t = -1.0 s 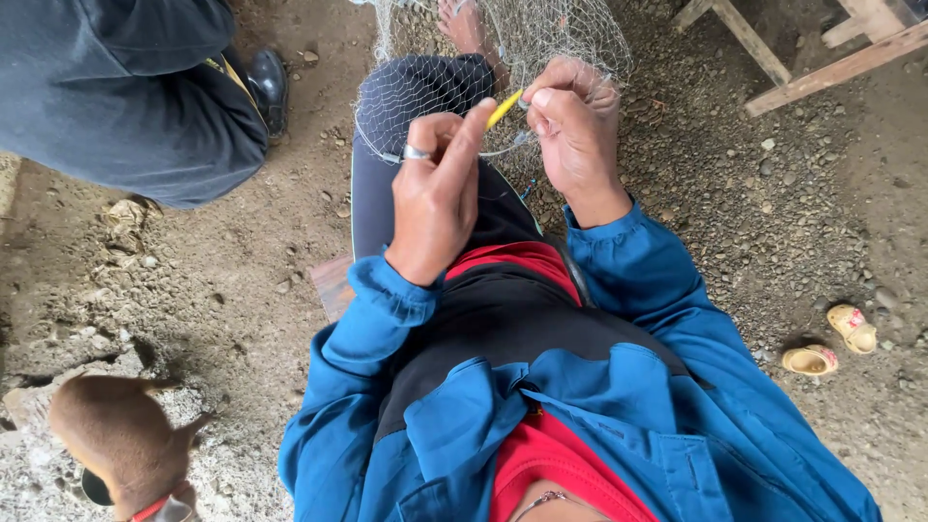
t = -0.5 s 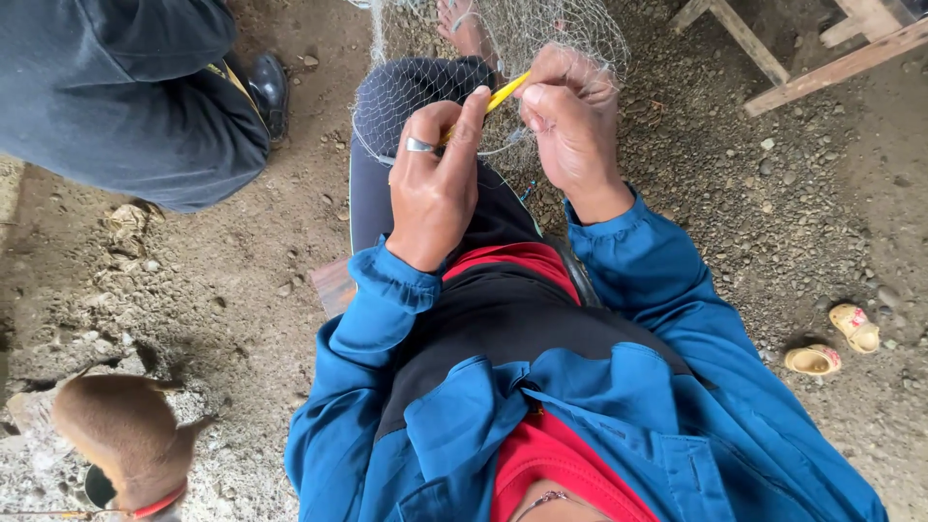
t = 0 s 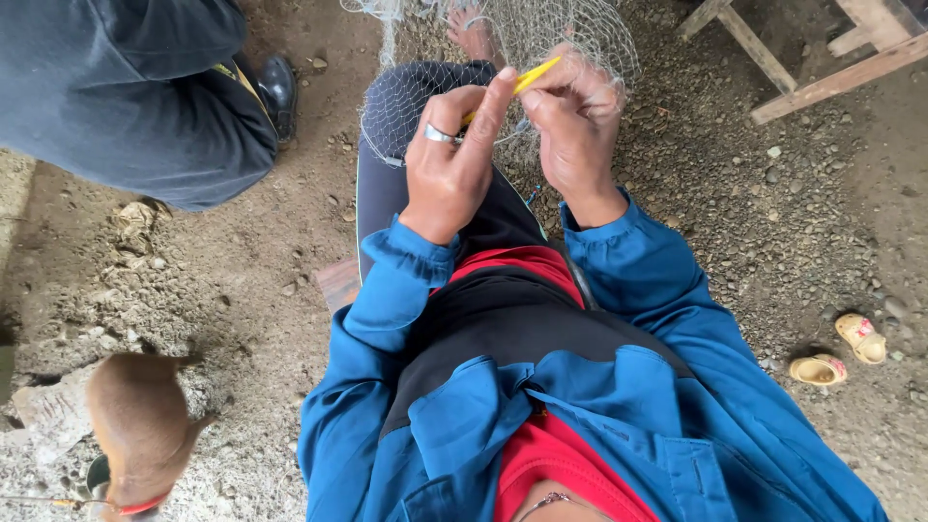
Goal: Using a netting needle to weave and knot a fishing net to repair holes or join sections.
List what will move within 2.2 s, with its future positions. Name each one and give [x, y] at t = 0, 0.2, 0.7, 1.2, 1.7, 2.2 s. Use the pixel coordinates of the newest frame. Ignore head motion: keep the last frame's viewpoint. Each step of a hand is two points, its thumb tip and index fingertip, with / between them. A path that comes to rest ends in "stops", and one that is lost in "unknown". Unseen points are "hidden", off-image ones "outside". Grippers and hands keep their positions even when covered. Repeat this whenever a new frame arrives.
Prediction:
yellow netting needle: [515, 87] [528, 73] [516, 43] [433, 106] [534, 188] [561, 291]
white mesh fishing net: [522, 49] [525, 43] [559, 39] [529, 45] [506, 66] [507, 69]
left hand: [488, 104]/[503, 75] [496, 99]/[513, 68] [497, 39]/[501, 25] [506, 94]/[518, 97] [577, 254]/[567, 261] [578, 303]/[591, 301]

